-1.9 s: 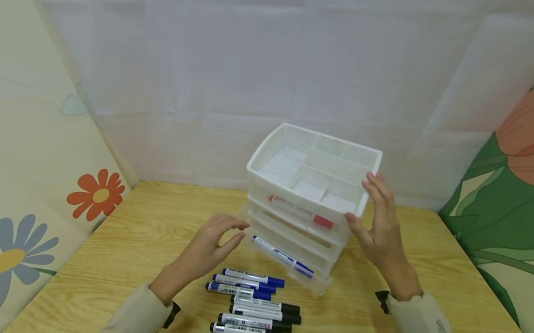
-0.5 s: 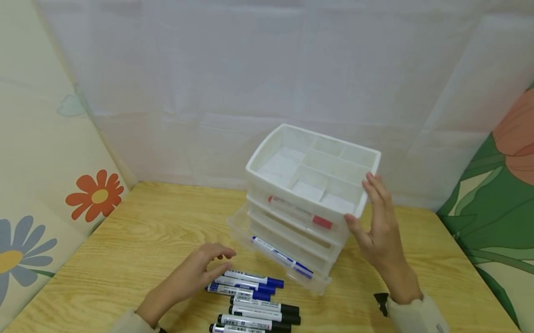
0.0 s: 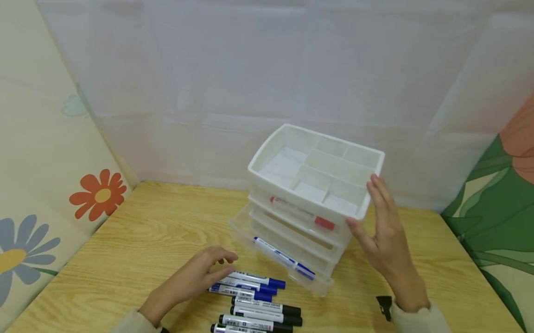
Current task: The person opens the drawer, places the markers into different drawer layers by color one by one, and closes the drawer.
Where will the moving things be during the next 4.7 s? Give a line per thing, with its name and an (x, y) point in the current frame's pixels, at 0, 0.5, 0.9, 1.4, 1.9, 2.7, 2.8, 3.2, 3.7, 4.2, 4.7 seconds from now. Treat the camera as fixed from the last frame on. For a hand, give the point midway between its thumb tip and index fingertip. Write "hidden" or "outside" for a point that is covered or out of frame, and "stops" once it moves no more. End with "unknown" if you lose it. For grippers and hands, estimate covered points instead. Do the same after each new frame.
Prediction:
white marker with blue cap: (255, 278) (255, 278) (255, 277) (254, 274) (254, 278) (261, 279) (262, 279) (267, 272) (275, 256) (278, 247) (284, 244)
left hand: (238, 269) (238, 277) (237, 278) (237, 277) (237, 277) (242, 275) (242, 274) (246, 267) (252, 251) (257, 241) (265, 235)

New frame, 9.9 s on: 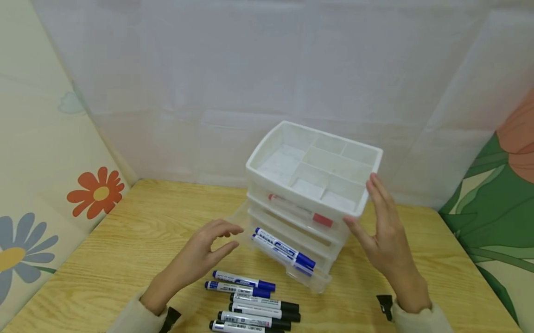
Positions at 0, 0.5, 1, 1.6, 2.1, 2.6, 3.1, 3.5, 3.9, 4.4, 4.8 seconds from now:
left hand: (244, 242) (239, 248) (235, 257) (232, 264) (231, 272) (228, 278) (226, 278) (227, 280) (229, 278) (235, 277) (237, 281)

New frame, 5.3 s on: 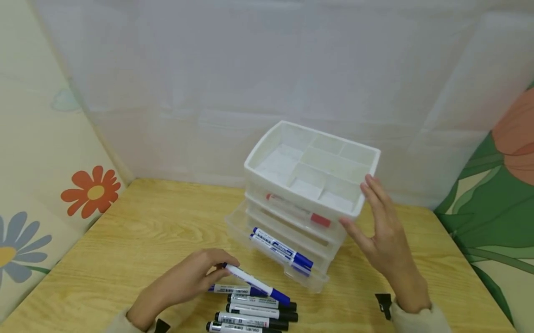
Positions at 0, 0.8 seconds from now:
white marker with blue cap: (257, 283) (271, 256)
left hand: (238, 276) (248, 245)

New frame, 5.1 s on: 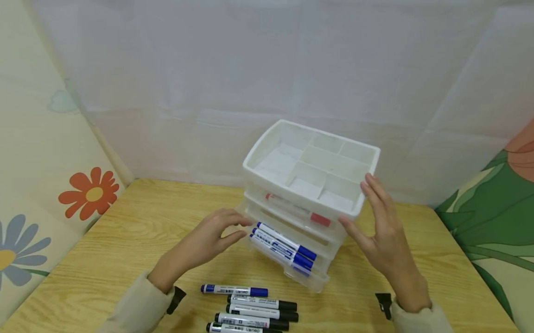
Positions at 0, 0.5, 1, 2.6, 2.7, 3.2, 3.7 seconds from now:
left hand: (253, 231) (245, 237) (240, 249) (227, 273) (226, 275) (224, 288) (223, 296)

